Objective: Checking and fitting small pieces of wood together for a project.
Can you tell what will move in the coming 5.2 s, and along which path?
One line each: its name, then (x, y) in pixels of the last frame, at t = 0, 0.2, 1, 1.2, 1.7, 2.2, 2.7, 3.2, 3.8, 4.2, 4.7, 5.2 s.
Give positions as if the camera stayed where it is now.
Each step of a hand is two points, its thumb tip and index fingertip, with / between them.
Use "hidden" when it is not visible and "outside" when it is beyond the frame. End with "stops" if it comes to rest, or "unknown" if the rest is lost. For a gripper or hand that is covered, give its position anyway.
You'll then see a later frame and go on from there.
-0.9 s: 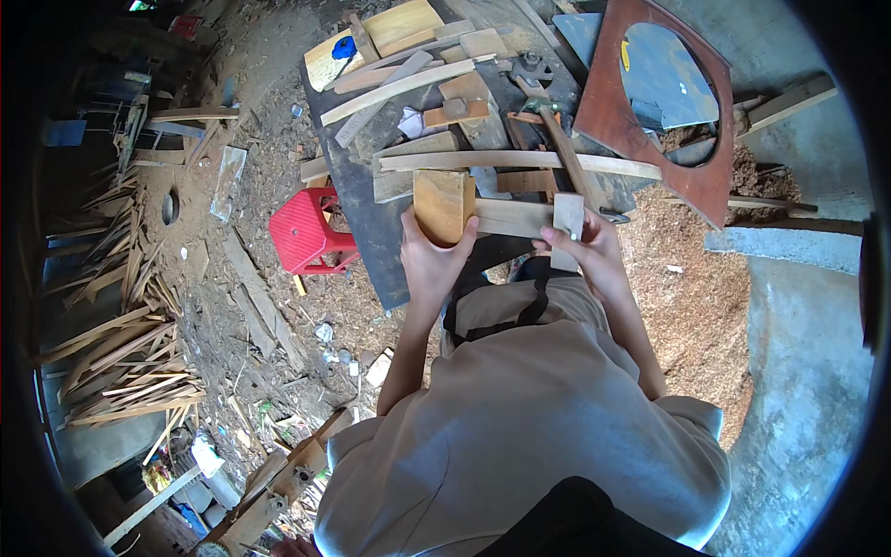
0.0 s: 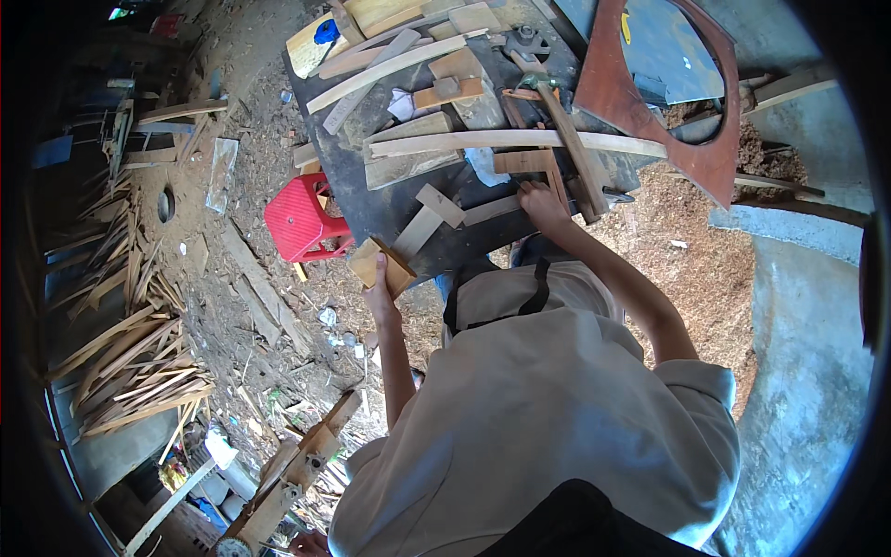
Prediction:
wooden block with T-shaped arm: (408, 244) (409, 247) (483, 226) (484, 217) (485, 221) (481, 212) stops
short thin wood slat: (491, 210) (473, 204) (442, 206) stops
small brown rectangular wood piece: (522, 162) (522, 162) (528, 158) (558, 165) (519, 211) (471, 227) (465, 230) (467, 228) (461, 231) (459, 233) (461, 230) (455, 235)
left hand: (381, 258)/(381, 260) (387, 261)/(383, 262) (459, 222)/(453, 223) (458, 218)/(457, 219) (466, 235)/(451, 233) (438, 233)/(437, 226) (470, 247)/(448, 221) (463, 251)/(444, 229) (464, 249)/(441, 223) (463, 248)/(446, 228) stops
right hand: (531, 205)/(523, 196) (503, 208)/(500, 202) (546, 173)/(540, 143) (575, 187)/(580, 156) (535, 231)/(541, 203) (493, 233)/(479, 207) (489, 230)/(469, 205) (498, 226)/(486, 195) (487, 233)/(472, 220) (477, 238)/(473, 220) (477, 231)/(480, 225) (464, 229)/(464, 220)

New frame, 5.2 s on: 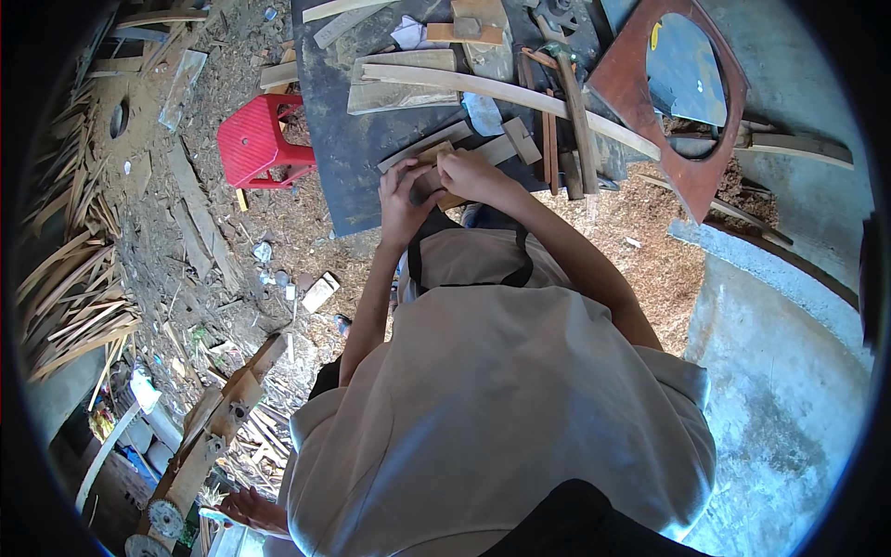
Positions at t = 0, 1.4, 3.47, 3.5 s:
small brown rectangular wood piece: (432, 180) (451, 169) (440, 174) (440, 172)
claw hammer with wooden handle: (576, 113) (574, 97) (516, 183) (515, 184)
left hand: (439, 192)/(428, 169) (452, 174)/(444, 173) stops
right hand: (442, 175)/(444, 166) (560, 108)/(583, 96) (523, 209)/(529, 194) (521, 210)/(526, 195)

